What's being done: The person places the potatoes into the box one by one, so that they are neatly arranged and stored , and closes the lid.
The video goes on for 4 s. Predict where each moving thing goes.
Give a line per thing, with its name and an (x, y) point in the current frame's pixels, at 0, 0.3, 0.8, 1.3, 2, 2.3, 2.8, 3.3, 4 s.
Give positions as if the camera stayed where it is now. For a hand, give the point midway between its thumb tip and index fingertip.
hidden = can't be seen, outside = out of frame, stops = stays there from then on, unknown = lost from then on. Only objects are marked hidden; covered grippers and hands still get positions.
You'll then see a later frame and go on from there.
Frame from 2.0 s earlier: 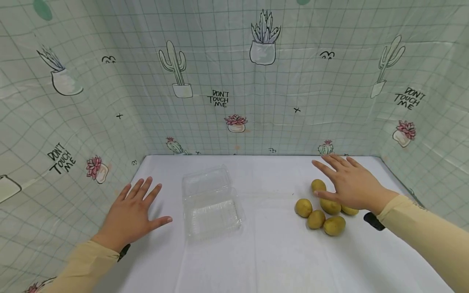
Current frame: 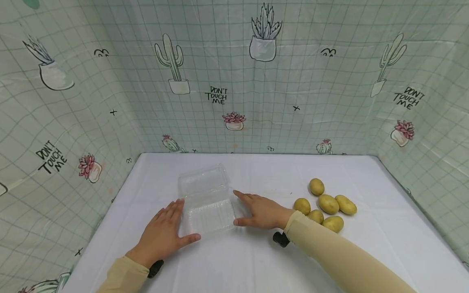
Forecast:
clear plastic clamshell box: (207, 202) (206, 202) (214, 202) (242, 205) (258, 209) stops
left hand: (194, 216) (191, 217) (199, 217) (226, 218) (241, 221) (241, 222) unknown
right hand: (235, 205) (233, 206) (242, 208) (271, 215) (287, 220) (287, 221) (286, 220) (286, 220) (290, 222)

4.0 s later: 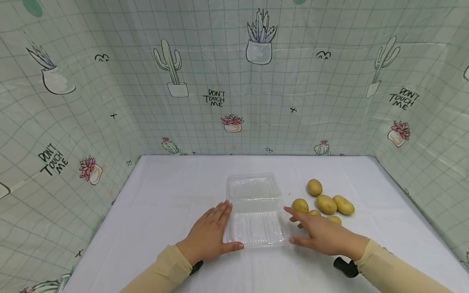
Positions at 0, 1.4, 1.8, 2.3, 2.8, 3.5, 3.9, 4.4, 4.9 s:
oval yellow potato: (333, 221) (330, 225) (331, 227) (336, 233) (333, 234) (330, 233) stops
right hand: (287, 222) (326, 221) (327, 225) (329, 233) (329, 234) (325, 231) stops

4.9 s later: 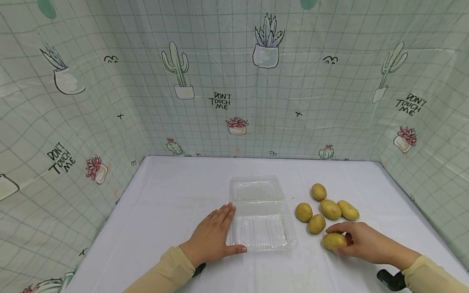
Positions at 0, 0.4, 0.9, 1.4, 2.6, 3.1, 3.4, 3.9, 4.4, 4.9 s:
oval yellow potato: (334, 241) (335, 234) (320, 220) (290, 214) (252, 222) (247, 220) (245, 224) stops
right hand: (329, 240) (330, 232) (317, 219) (288, 214) (253, 218) (248, 215) (248, 218) (249, 221) (253, 217) (252, 221)

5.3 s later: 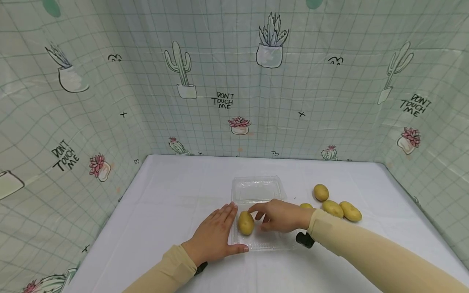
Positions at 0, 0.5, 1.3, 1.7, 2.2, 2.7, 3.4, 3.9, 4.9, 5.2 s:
right hand: (256, 219) (289, 202) (315, 212) (314, 216) (316, 221) (320, 225) (318, 228) (318, 230) (317, 227) (314, 221)

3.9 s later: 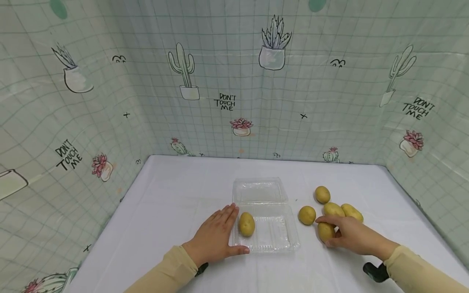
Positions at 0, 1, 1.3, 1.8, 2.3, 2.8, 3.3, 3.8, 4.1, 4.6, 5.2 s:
egg-shaped yellow-brown potato: (326, 232) (324, 230) (320, 223) (298, 217) (279, 217) (268, 224) (266, 226) (267, 224) (266, 225) stops
right hand: (320, 232) (319, 229) (316, 222) (295, 218) (276, 218) (266, 223) (264, 223) (268, 221) (265, 222) stops

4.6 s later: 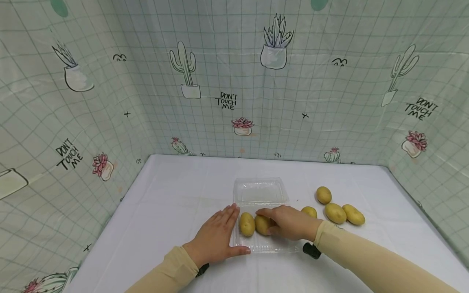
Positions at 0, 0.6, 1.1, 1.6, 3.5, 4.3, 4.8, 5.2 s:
right hand: (262, 221) (265, 221) (269, 217) (298, 202) (303, 214) stops

